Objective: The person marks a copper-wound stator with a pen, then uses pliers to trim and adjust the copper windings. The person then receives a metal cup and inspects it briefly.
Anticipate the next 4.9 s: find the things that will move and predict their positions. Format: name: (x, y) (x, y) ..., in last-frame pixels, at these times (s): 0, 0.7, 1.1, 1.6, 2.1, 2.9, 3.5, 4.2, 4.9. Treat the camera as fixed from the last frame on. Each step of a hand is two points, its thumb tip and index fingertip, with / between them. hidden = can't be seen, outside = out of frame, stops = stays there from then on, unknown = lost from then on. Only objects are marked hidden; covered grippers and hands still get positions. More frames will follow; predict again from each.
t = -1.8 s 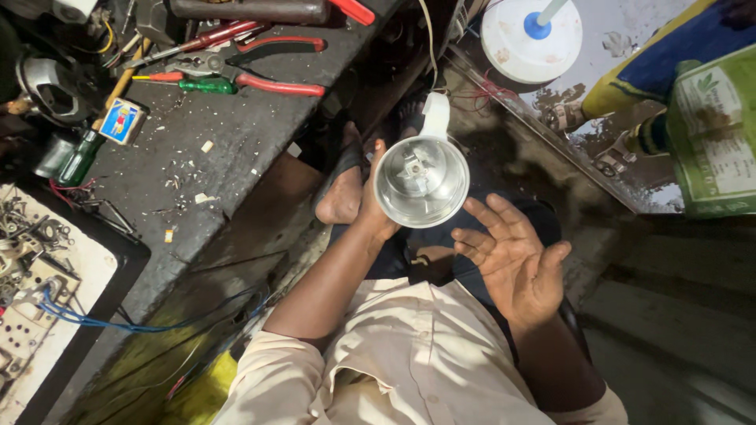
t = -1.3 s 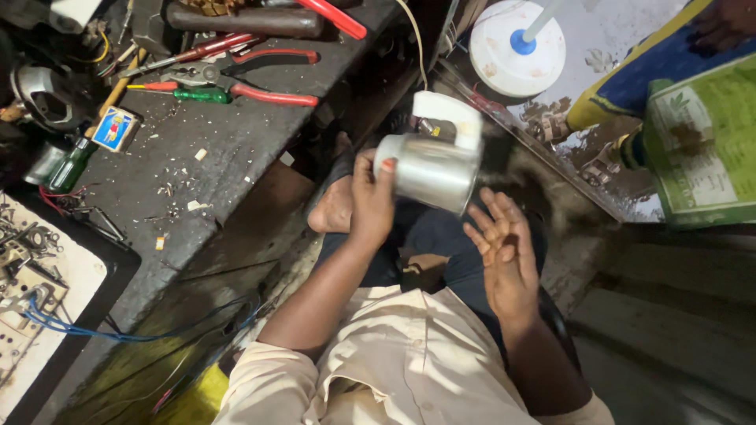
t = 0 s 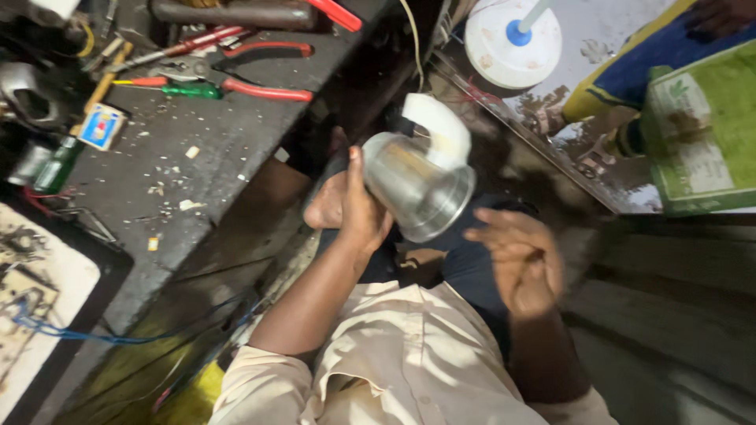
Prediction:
steel mixer jar with white handle: (418, 184) (404, 177) (403, 173) (409, 183) (387, 177) (411, 166) (415, 171) (407, 176) (434, 188)
left hand: (352, 149)/(400, 141) (349, 157)/(393, 149) (350, 154)/(396, 148) (356, 156)/(401, 158) (359, 154)/(398, 148) (361, 156)/(393, 150) (356, 154)/(392, 148) (353, 150)/(396, 149) (382, 160)/(397, 165)
right hand: (540, 264)/(508, 226) (467, 261)/(473, 230) (495, 262)/(484, 213) (535, 246)/(484, 207) (514, 244)/(479, 209) (466, 252)/(465, 213) (448, 257)/(460, 215) (449, 254)/(465, 215) (424, 200)/(424, 176)

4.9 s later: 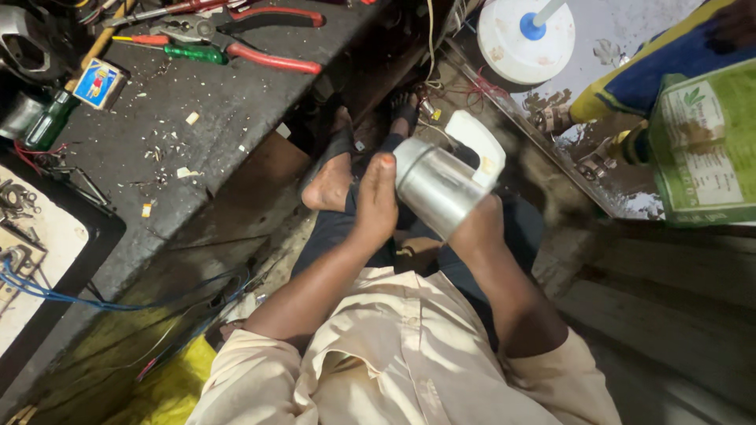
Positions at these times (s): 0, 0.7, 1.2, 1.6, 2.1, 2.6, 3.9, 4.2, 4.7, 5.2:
steel mixer jar with white handle: (439, 188) (467, 216) (462, 195) (452, 110) (482, 130) (458, 129) (492, 133) (493, 125) (494, 123) (498, 55)
left hand: (389, 156)/(402, 162) (460, 233)/(433, 163) (433, 169)/(422, 139) (398, 98)/(435, 103) (426, 115)/(455, 124) (403, 107)/(437, 114) (437, 108)/(461, 119) (436, 107)/(459, 120) (439, 106)/(462, 118) (443, 57)/(476, 66)
right hand: (429, 199)/(431, 176) (470, 199)/(449, 178) (462, 199)/(464, 178) (452, 202)/(501, 173) (455, 168)/(527, 119) (439, 171)/(513, 115) (480, 173)/(514, 155) (484, 167)/(511, 169) (478, 164)/(504, 152) (476, 185)/(533, 158)

